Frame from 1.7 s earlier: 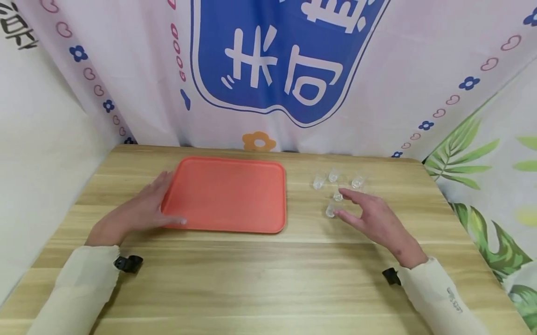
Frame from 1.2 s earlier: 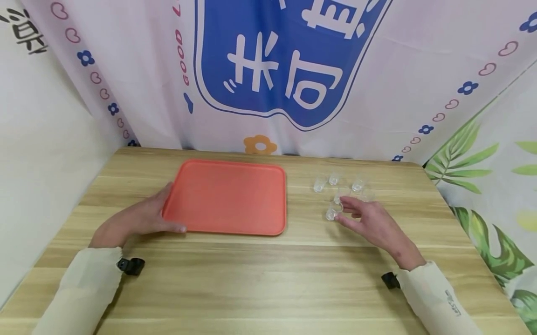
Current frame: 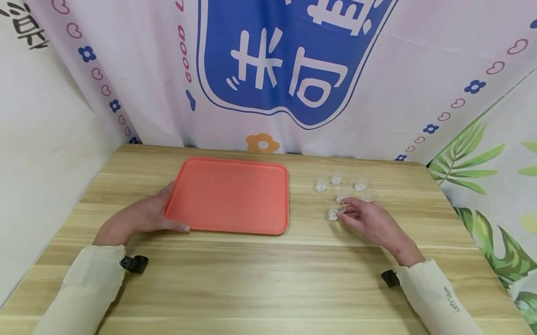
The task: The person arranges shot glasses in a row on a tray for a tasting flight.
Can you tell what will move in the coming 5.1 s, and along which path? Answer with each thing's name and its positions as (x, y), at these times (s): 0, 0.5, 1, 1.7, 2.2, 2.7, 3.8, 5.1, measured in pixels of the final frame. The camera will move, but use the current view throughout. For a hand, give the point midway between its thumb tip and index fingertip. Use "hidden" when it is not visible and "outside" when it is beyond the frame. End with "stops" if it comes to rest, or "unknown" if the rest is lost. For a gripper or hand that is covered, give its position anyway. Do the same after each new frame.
clear shot glass: (336, 212) (335, 211) (325, 207) (283, 195) (256, 192) (228, 189) (191, 181) (188, 179)
right hand: (331, 209) (328, 211) (319, 207) (276, 196) (249, 194) (220, 190) (183, 182) (181, 181)

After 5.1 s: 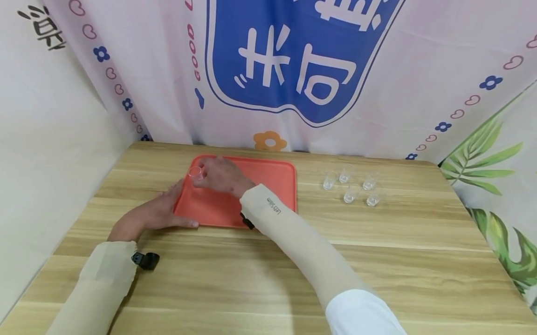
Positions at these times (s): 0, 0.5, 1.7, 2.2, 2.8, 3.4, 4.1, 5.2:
right hand: (190, 178) (192, 173) (258, 182) (290, 187) (331, 189) (369, 187) (372, 192) (371, 192)

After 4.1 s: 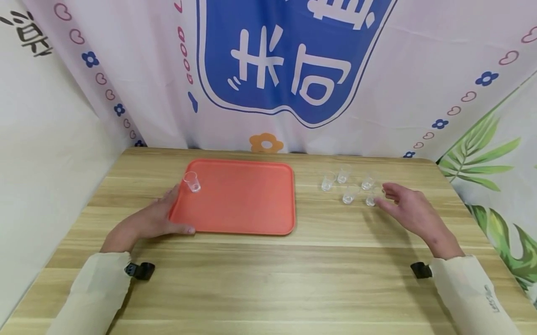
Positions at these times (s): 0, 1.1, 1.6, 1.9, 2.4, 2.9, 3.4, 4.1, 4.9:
clear shot glass: (372, 198) (373, 198) (373, 198) (372, 198) (373, 198) (373, 199) (379, 194) (363, 187) (322, 178)
right hand: (370, 192) (369, 192) (366, 196) (366, 197) (366, 197) (367, 199) (370, 195) (354, 189) (312, 180)

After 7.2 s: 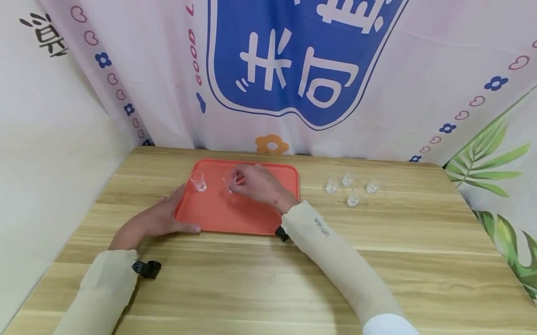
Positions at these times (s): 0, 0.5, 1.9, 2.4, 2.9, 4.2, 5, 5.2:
clear shot glass: (230, 183) (218, 184) (213, 182) stops
right hand: (222, 185) (212, 185) (206, 184) (207, 186) (210, 183) (241, 181) (268, 182) (278, 184)

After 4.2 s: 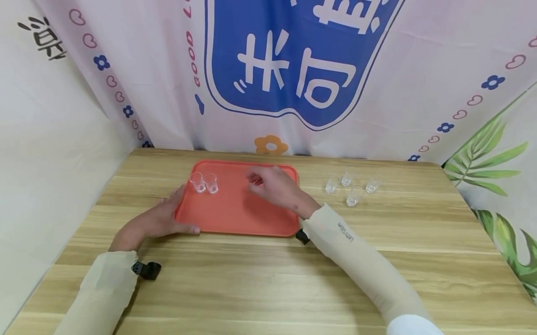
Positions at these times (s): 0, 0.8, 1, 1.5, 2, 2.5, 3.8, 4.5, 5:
right hand: (240, 181) (266, 182) (277, 184) (312, 174) (338, 180) (347, 186) (346, 198) stops

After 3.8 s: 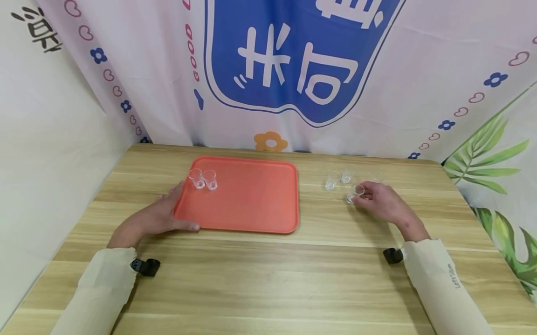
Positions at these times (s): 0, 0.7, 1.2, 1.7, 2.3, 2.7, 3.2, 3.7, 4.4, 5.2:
clear shot glass: (354, 195) (354, 196) (354, 196) (346, 199) (330, 199) (317, 196) (299, 193) (280, 186) (252, 184) (231, 185)
right hand: (346, 195) (346, 198) (345, 198) (337, 200) (320, 202) (307, 199) (290, 197) (271, 190) (243, 188) (224, 188)

